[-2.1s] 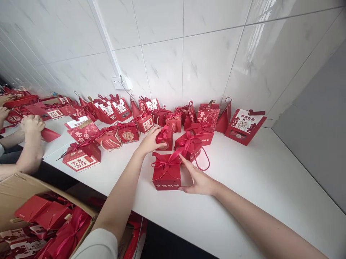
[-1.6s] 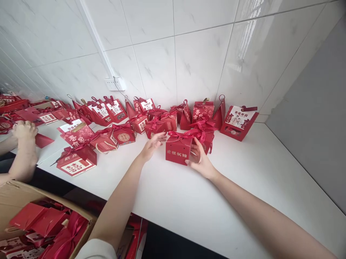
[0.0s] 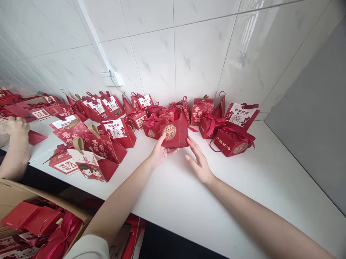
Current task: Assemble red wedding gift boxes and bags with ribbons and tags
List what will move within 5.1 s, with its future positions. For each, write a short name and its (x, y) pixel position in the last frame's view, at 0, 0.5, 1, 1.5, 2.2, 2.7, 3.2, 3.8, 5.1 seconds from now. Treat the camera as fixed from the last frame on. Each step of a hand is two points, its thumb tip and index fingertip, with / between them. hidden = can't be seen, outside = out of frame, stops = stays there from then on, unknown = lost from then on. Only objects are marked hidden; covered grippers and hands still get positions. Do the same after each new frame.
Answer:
red hexagonal gift box with ribbon bow: (175, 134) (170, 134) (168, 138) (168, 158) (165, 152) (160, 169) outside (34, 230) hidden
left hand: (167, 134)/(176, 137) (158, 131)/(176, 137) (156, 139)/(164, 136) (144, 134)/(145, 138) (174, 154)/(159, 128) (162, 181)/(159, 155) outside (50, 239)/(38, 223) unknown
right hand: (187, 156)/(188, 139) (188, 153)/(189, 140) (194, 147)/(190, 142) (193, 155)/(189, 149) (190, 152)/(186, 145) (189, 155)/(189, 149) (189, 158)/(191, 150) (189, 159)/(191, 150) (235, 110)/(243, 95)

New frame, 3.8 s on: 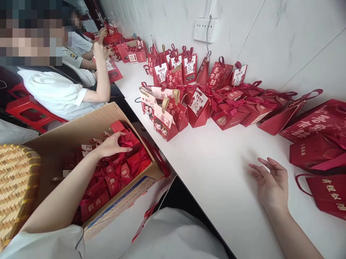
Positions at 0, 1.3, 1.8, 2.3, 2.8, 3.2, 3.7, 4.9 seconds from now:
red gift box with bow and cord handle: (330, 193) (330, 193) (330, 193) (318, 180) (299, 159) (299, 159) (285, 153) (295, 161)
right hand: (260, 167)/(269, 159) outside outside unknown

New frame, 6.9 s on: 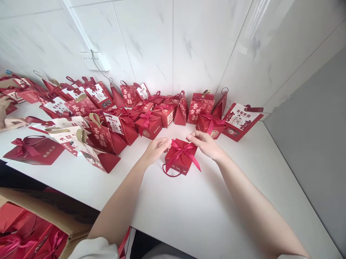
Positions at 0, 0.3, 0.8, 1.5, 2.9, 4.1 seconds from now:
left hand: (172, 141)/(167, 150) (176, 143)/(171, 147) (189, 154)/(186, 152) (187, 153)/(185, 153) (178, 145)/(169, 152) (172, 141)/(168, 147)
right hand: (188, 137)/(193, 144) (190, 142)/(194, 149) (199, 142)/(203, 148) (200, 159)/(205, 168) (194, 142)/(200, 151) (194, 139)/(194, 146)

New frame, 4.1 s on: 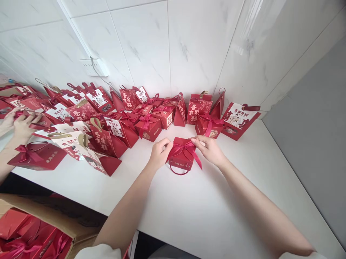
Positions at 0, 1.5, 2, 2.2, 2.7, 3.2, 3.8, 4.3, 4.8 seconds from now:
left hand: (171, 142)/(168, 148) (178, 150)/(181, 145) (180, 145)/(180, 148) (178, 143)/(176, 152) (175, 141)/(176, 146) (176, 143)/(177, 145) (176, 143)/(176, 146) (171, 139)/(170, 146) (171, 139)/(172, 145)

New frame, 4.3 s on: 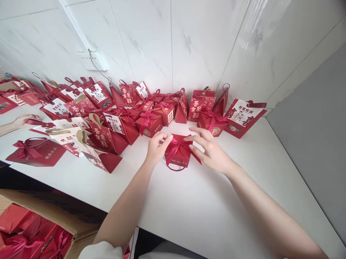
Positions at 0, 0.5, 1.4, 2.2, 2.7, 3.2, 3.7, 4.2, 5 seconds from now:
red gift box with bow and cord handle: (178, 151) (177, 152) (173, 154) (174, 154) (174, 154) (174, 154) (174, 156) (172, 155) (173, 148)
left hand: (173, 136)/(171, 143) (173, 137)/(173, 142) (174, 148)/(174, 136) (176, 148)/(175, 147) (159, 131)/(163, 131) (164, 142)/(166, 140) (178, 147)/(177, 146) (176, 148)/(172, 149) (171, 131)/(169, 130)
right hand: (192, 147)/(185, 141) (184, 167)/(175, 168) (193, 171)/(180, 173) (182, 138)/(185, 142) (194, 129)/(195, 128) (201, 140)/(200, 145) (186, 149)/(190, 158) (187, 145)/(192, 152) (197, 159)/(199, 163)

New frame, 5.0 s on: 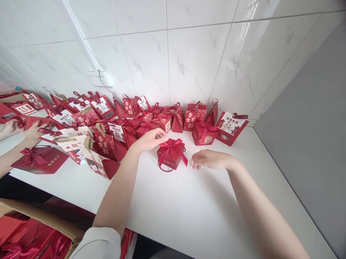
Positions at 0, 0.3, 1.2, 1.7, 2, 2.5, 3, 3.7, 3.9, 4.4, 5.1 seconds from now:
red gift box with bow and cord handle: (171, 154) (171, 154) (169, 153) (170, 152) (169, 153) (168, 153) (166, 154) (167, 153) (172, 148) (175, 142) (178, 143)
left hand: (168, 139)/(167, 138) (159, 137)/(158, 140) (161, 141)/(156, 149) (160, 142)/(156, 149) (160, 142)/(156, 149) (154, 138)/(155, 144) (158, 140)/(159, 144) (154, 169)/(160, 154) (170, 167)/(169, 141) (167, 145)/(170, 140) (169, 146)/(172, 145)
right hand: (191, 163)/(193, 167) (185, 133)/(186, 139) (178, 137)/(181, 144) (178, 138)/(181, 144) (179, 138)/(181, 144) (181, 135)/(182, 144) (177, 140)/(179, 145) (186, 157)/(184, 153) (183, 153)/(183, 150) (184, 143)/(179, 135) (185, 143)/(180, 137)

